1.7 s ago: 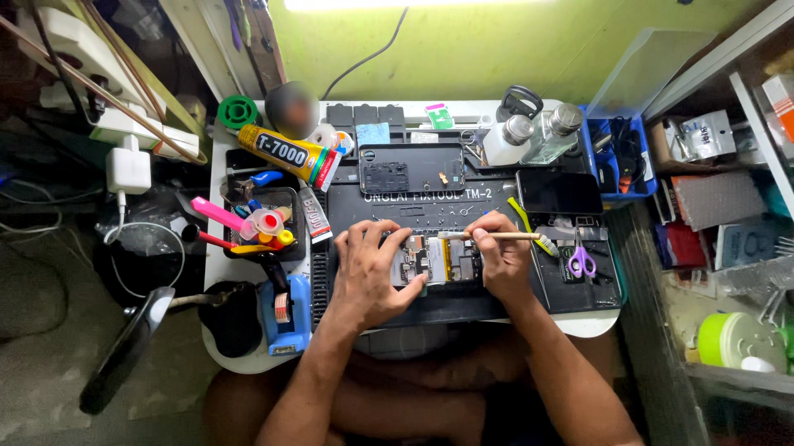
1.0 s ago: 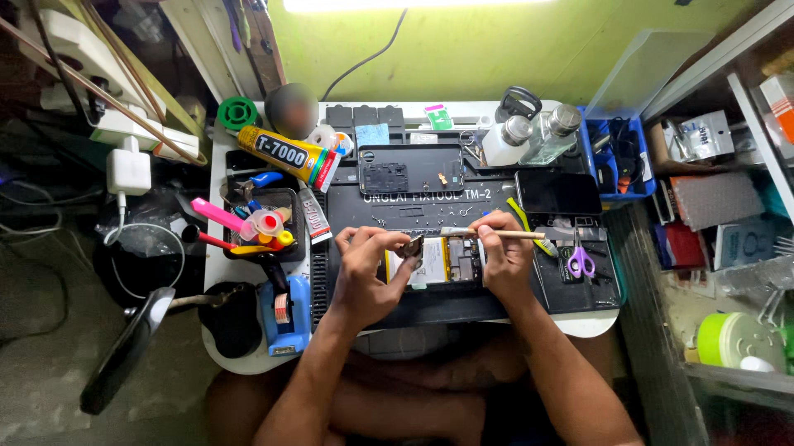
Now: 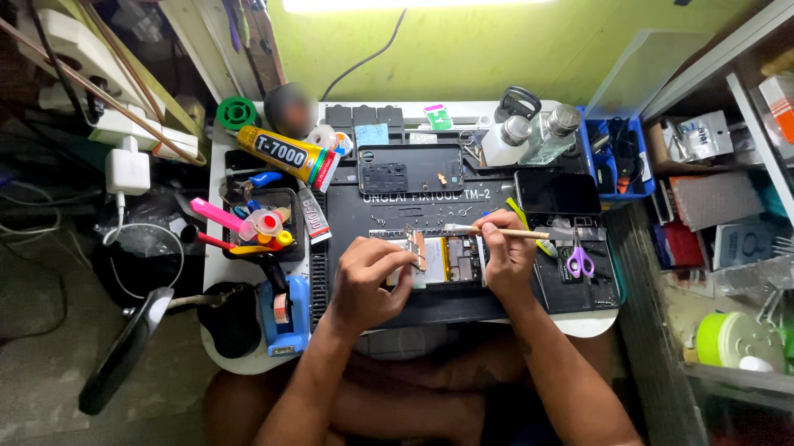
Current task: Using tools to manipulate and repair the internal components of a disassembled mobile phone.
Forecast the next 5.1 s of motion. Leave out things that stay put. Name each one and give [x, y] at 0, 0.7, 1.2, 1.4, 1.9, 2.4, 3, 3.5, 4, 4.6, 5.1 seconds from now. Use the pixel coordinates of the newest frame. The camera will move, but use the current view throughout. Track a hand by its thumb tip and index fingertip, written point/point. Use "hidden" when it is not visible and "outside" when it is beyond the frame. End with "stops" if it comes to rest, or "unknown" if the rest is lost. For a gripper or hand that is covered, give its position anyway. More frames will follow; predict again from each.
small wooden-handled brush: [498, 230] [498, 231] [496, 232] [494, 233] [491, 233] [489, 234] [483, 233] [477, 236] [473, 237] [482, 234] [472, 236]
left hand: [408, 263]/[419, 261] [415, 267]/[407, 250] [410, 271]/[413, 245] [411, 272]/[415, 247] [411, 273]/[416, 249] [413, 274]/[415, 249] [418, 270]/[401, 243] stops
right hand: [491, 222]/[482, 230] [491, 222]/[483, 229] [489, 223]/[480, 230] [487, 223]/[479, 230] [480, 225]/[476, 234] [480, 226]/[480, 233] [476, 227]/[485, 229] [467, 229]/[476, 234] [458, 232]/[469, 236] [470, 227]/[479, 232] [458, 231]/[470, 235]

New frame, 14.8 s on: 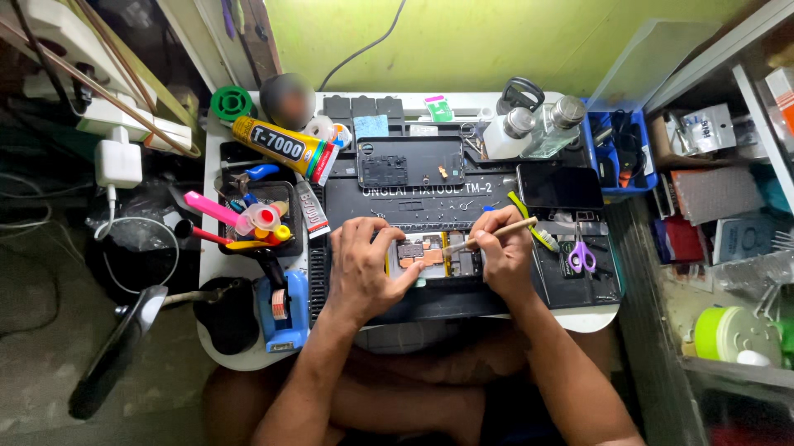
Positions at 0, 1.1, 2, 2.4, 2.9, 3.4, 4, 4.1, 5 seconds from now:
small wooden-handled brush: [490, 235] [489, 236] [478, 240] [476, 240] [473, 240] stops
right hand: [477, 228]/[487, 236] [476, 228]/[486, 236] [465, 233]/[476, 238] [464, 234]/[473, 238] [459, 236]/[469, 239] [459, 235]/[469, 238] [452, 241]/[464, 244] stops

